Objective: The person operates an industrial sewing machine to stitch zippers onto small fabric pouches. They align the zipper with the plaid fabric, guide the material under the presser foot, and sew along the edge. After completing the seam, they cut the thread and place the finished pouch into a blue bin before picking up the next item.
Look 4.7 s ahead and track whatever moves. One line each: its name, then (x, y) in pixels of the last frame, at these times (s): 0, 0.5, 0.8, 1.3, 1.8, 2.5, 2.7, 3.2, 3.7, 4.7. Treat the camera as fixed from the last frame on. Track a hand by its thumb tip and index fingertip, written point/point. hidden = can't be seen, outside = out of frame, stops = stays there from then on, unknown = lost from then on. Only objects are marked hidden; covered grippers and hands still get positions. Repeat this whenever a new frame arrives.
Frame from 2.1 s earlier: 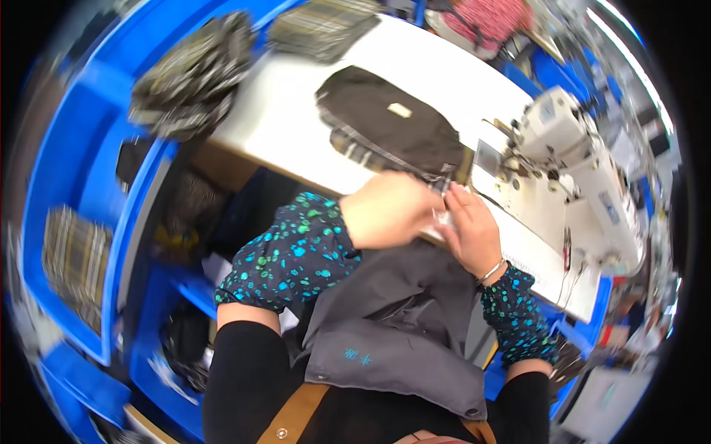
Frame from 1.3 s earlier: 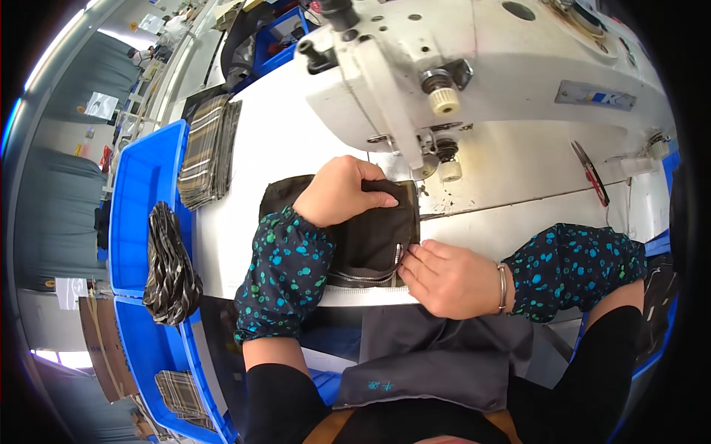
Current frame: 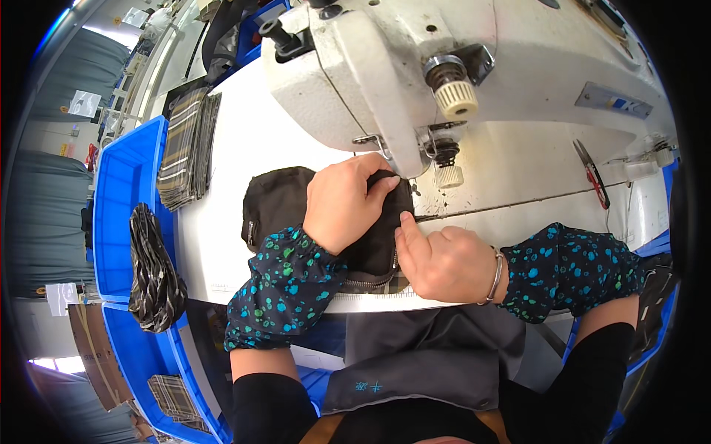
dark zippered pouch with plaid panel: (331, 229) (342, 237) (338, 240) (338, 243) (338, 244) (334, 245) (335, 244) (335, 242) (335, 239) (334, 235)
left hand: (391, 180)/(383, 174) (382, 177)/(376, 170) (384, 203)/(380, 184) (342, 206)/(345, 204) (330, 207)/(331, 209) (350, 218)/(355, 209) (362, 203)/(369, 201) (365, 195)/(372, 196) (390, 201)/(384, 187) (393, 186)/(387, 181)
right hand: (416, 253)/(412, 230) (410, 287)/(401, 265) (410, 287)/(401, 264) (414, 294)/(402, 275) (413, 294)/(403, 277) (414, 294)/(409, 280) (414, 294)/(408, 282) (416, 296)/(409, 283) (416, 273)/(414, 259) (419, 260)/(417, 239)

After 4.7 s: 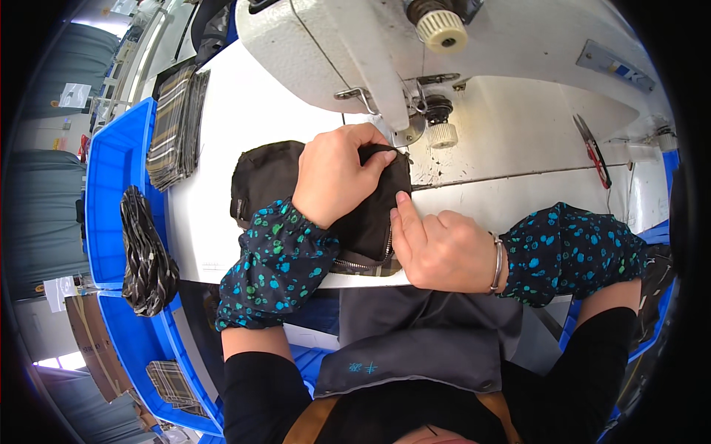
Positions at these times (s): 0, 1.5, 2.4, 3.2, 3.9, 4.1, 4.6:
dark zippered pouch with plaid panel: (324, 206) (311, 177) (313, 173) (313, 176) (309, 171) (305, 163) (309, 163)
left hand: (386, 156)/(380, 151) (373, 120)/(362, 104) (385, 197)/(395, 172) (382, 177)/(384, 154) (378, 192)/(394, 157) (376, 181)/(391, 148) (382, 196)/(397, 169)
right hand: (414, 233)/(411, 211) (411, 190)/(406, 171) (420, 236)/(412, 212) (417, 242)/(414, 216) (418, 233)/(418, 213) (419, 224)/(417, 202) (418, 231)/(415, 205)

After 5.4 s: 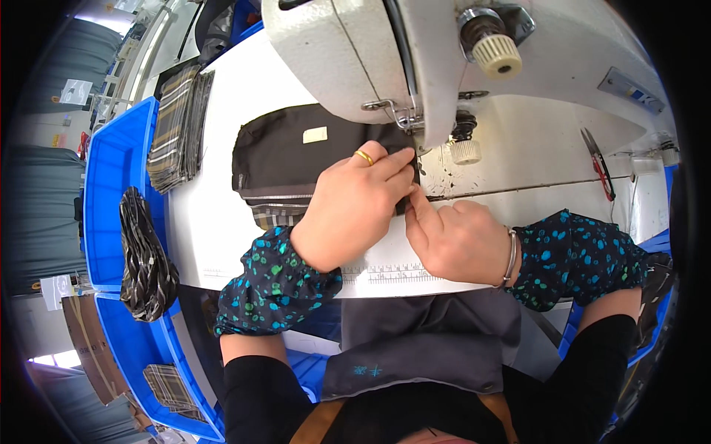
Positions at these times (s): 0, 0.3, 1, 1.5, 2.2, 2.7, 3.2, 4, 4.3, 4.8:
dark zippered pouch with plaid panel: (311, 165) (310, 161) (312, 159) (309, 153) (306, 154) (312, 156) (298, 176) (307, 186) (332, 206) (349, 225)
left hand: (392, 194)/(405, 174) (397, 186)/(406, 167) (392, 191)/(411, 170) (394, 176)/(409, 155) (382, 183)/(406, 163) (387, 179)/(405, 162) (390, 166)/(397, 150) (394, 179)/(402, 156) (389, 163)/(390, 145) (385, 168)/(388, 144)
right hand: (427, 231)/(423, 206) (425, 226)/(422, 202) (423, 228)/(423, 207) (423, 214)/(422, 192) (420, 220)/(417, 202) (419, 211)/(412, 191) (422, 190)/(416, 174) (423, 194)/(422, 183) (429, 184)/(424, 174) (427, 174)/(405, 147)

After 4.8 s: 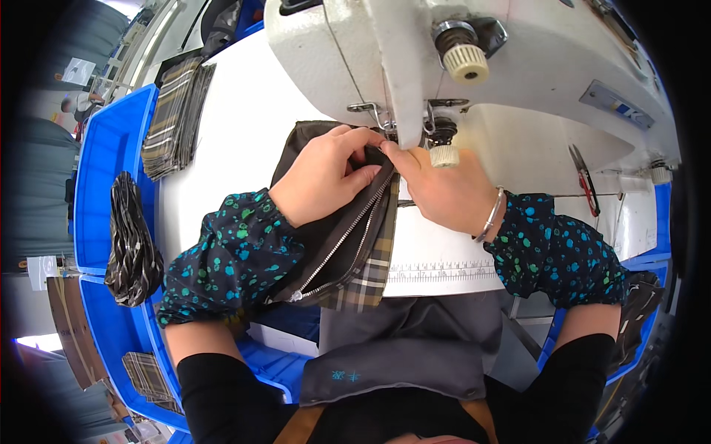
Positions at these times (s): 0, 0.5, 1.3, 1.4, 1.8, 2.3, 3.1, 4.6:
dark zippered pouch with plaid panel: (333, 224) (328, 224) (337, 231) (338, 232) (338, 228) (339, 223) (336, 205) (335, 182)
left hand: (372, 172)/(376, 148) (361, 172)/(326, 168) (382, 192)/(396, 170) (384, 192)/(400, 169) (381, 192)/(391, 169) (373, 219)/(392, 197) (379, 189)/(392, 170) (286, 118)/(274, 106)
right hand: (412, 180)/(393, 153) (406, 210)/(401, 199) (413, 253)/(416, 234) (411, 248)/(411, 226) (406, 248)/(402, 224) (410, 265)/(412, 241) (403, 238)/(404, 215) (406, 240)/(409, 233)

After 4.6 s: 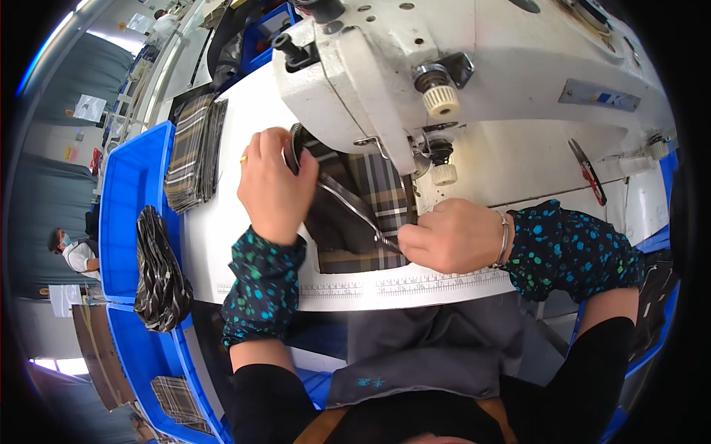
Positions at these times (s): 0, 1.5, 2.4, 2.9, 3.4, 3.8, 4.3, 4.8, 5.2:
dark zippered pouch with plaid panel: (350, 205) (357, 197) (337, 165) (337, 164) (335, 166) (333, 163) (319, 178) (316, 178) (314, 182)
left hand: (299, 149)/(286, 139) (399, 256)/(411, 239) (390, 196)/(400, 181) (381, 211)/(399, 188) (381, 212)/(399, 189) (379, 212)/(400, 184) (391, 189)/(394, 178) (373, 198)/(384, 180) (385, 199)/(394, 181)
right hand: (422, 253)/(424, 246) (432, 287)/(431, 261) (418, 230)/(408, 205) (418, 238)/(408, 216) (419, 236)/(404, 214) (419, 232)/(409, 208) (417, 213)/(418, 206) (416, 219)/(418, 209) (414, 219)/(418, 210)

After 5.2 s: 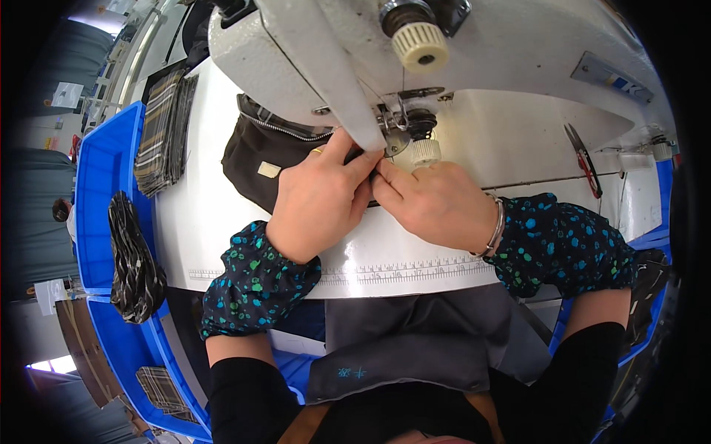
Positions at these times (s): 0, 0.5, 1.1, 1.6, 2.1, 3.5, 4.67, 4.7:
dark zippered pouch with plaid panel: (284, 158) (288, 165) (297, 173) (295, 178) (295, 180) (294, 170) (292, 162) (292, 160)
left hand: (362, 176)/(372, 156) (357, 187)/(359, 159) (361, 193)/(377, 165) (366, 196)/(376, 171) (355, 207)/(384, 171) (381, 172)/(387, 146) (376, 183)/(382, 158) (375, 180)/(380, 156)
right hand: (394, 199)/(398, 190) (395, 215)/(382, 193) (391, 230)/(395, 218) (399, 219)/(405, 208) (400, 232)/(401, 213) (401, 208)/(396, 190) stops

